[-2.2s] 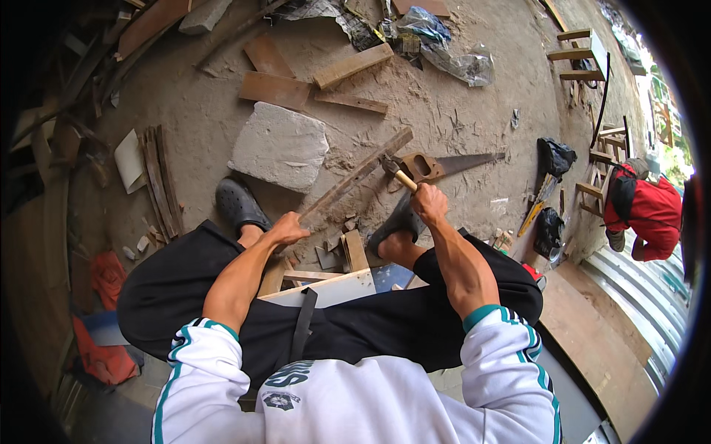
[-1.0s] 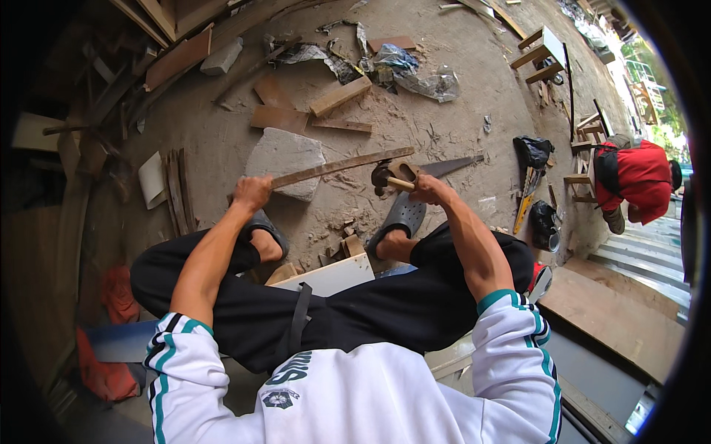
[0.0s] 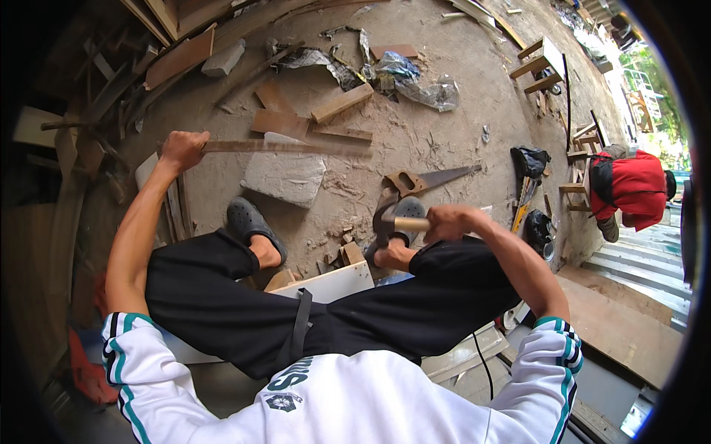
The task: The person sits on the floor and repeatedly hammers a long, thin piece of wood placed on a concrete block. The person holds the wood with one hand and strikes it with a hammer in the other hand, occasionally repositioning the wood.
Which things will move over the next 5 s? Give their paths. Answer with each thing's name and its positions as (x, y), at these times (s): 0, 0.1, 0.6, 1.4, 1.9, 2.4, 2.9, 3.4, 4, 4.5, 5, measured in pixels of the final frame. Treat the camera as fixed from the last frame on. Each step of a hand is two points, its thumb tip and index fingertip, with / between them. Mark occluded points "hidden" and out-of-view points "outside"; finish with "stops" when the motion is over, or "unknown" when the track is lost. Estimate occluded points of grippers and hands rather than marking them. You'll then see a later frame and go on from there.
claw hammer with wooden handle: (409, 224) (412, 206) (438, 139) (490, 146) (468, 134) (427, 166) (408, 179) (405, 169) (422, 140) (441, 165) (465, 181)
long thin wooden strip: (278, 147) (288, 132) (333, 118) (366, 137) (360, 135) (360, 137) (351, 132) (337, 129) (317, 124) (373, 90) (440, 103)
left hand: (204, 145)/(201, 142) (213, 153)/(210, 146) (281, 177)/(269, 176) (317, 200)/(307, 198) (321, 195)/(311, 194) (287, 171)/(286, 159) (266, 173)/(265, 163) (253, 176)/(251, 161) (289, 179)/(281, 172) (357, 150)/(347, 152) (445, 147)/(432, 146)
right hand: (427, 243)/(440, 240) (428, 226)/(439, 225) (427, 158)/(435, 171) (470, 138)/(462, 151) (452, 149)/(450, 162) (428, 183)/(428, 193) (412, 195)/(409, 202) (407, 184)/(406, 196) (413, 156)/(415, 162) (443, 184)/(449, 182) (476, 201)/(481, 198)

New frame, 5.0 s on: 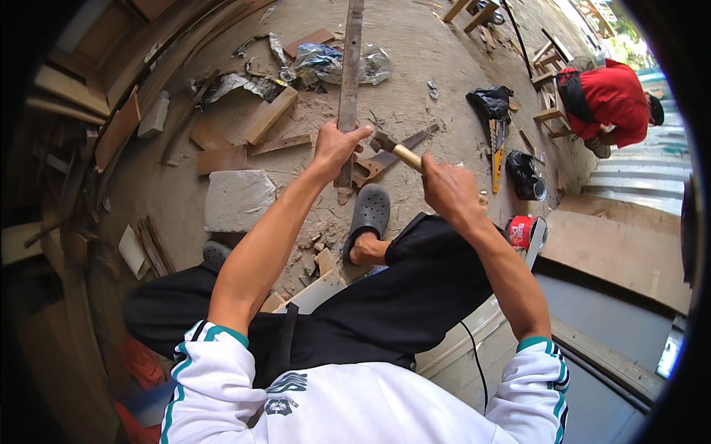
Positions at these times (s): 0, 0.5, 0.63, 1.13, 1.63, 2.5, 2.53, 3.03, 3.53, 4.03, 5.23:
claw hammer with wooden handle: (408, 157) (406, 157) (423, 161) (445, 159) (444, 157) (431, 145) (430, 146) (428, 146) (424, 150) (428, 153) (422, 153)
long thin wooden strip: (350, 83) (345, 99) (346, 99) (349, 95) (352, 159) (341, 158) (341, 157) (346, 157) (335, 150) (373, 92) (373, 119)
left hand: (372, 129)/(359, 131) (368, 132)/(357, 135) (370, 124)/(362, 128) (350, 138)/(339, 138) (319, 209)/(313, 202) (324, 208)/(314, 201) (323, 209)/(314, 202) (324, 210)/(314, 204) (327, 205)/(315, 200) (357, 140)/(350, 137) (343, 164)/(338, 158)
right hand: (427, 174)/(433, 168) (427, 173)/(426, 171) (439, 175)/(439, 176) (452, 178)/(460, 173) (455, 176)/(464, 174) (441, 165)/(453, 163) (440, 165)/(453, 163) (438, 165)/(452, 164) (435, 168)/(447, 166) stops

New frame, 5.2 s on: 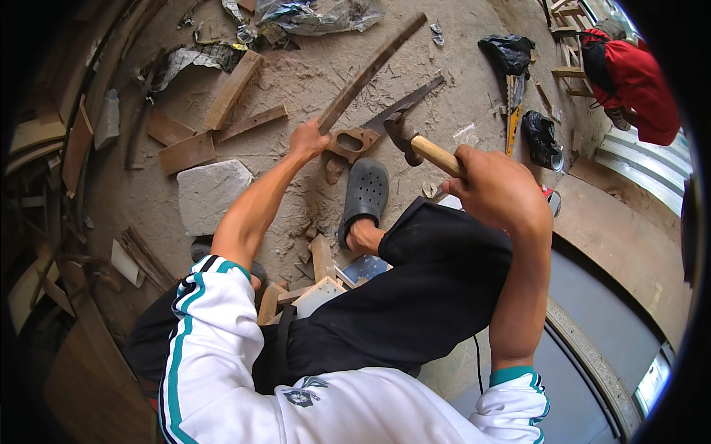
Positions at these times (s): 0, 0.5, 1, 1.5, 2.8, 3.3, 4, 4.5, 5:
claw hammer with wooden handle: (434, 154) (441, 146) (388, 144) (209, 165) (243, 157) (234, 176) (238, 181) (229, 189) (228, 188)
long thin wooden strip: (363, 78) (350, 74) (253, 107) (204, 205) (178, 230) (160, 237) stops
left hand: (329, 134)/(323, 126) (363, 122)/(352, 127) (243, 172)/(261, 184) (197, 255)/(208, 261) (202, 271)/(198, 272) (191, 260)/(189, 257) (184, 200)/(179, 198) (159, 136)/(147, 134) (144, 126)/(140, 124)
right hand: (449, 186)/(468, 178) (453, 176)/(471, 168) (411, 166)/(428, 158) (235, 175)/(241, 153) (254, 166)/(262, 149) (248, 180)/(256, 166) (251, 187)/(242, 180) (241, 196)/(237, 186) (241, 198)/(235, 181)

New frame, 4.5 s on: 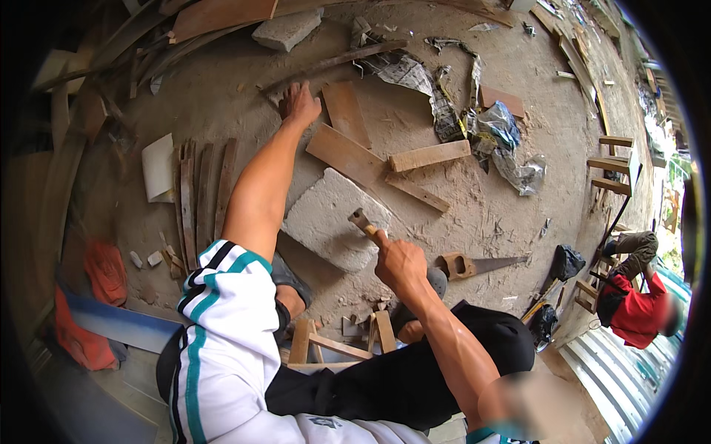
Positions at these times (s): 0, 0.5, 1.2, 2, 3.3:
claw hammer with wooden handle: (373, 234) (376, 235) (386, 251) (463, 299) (429, 285)
long thin wooden strip: (331, 62) (331, 61) (360, 155) (388, 257) (384, 242)
left hand: (317, 99)/(307, 82) (313, 74)/(309, 66) (327, 165)/(300, 144) (349, 237)/(336, 213) (366, 238)/(361, 219)
right hand: (385, 253)/(381, 237) (388, 256)/(386, 234) (386, 262)/(393, 266) (453, 300)/(448, 311) (416, 296)/(420, 295)

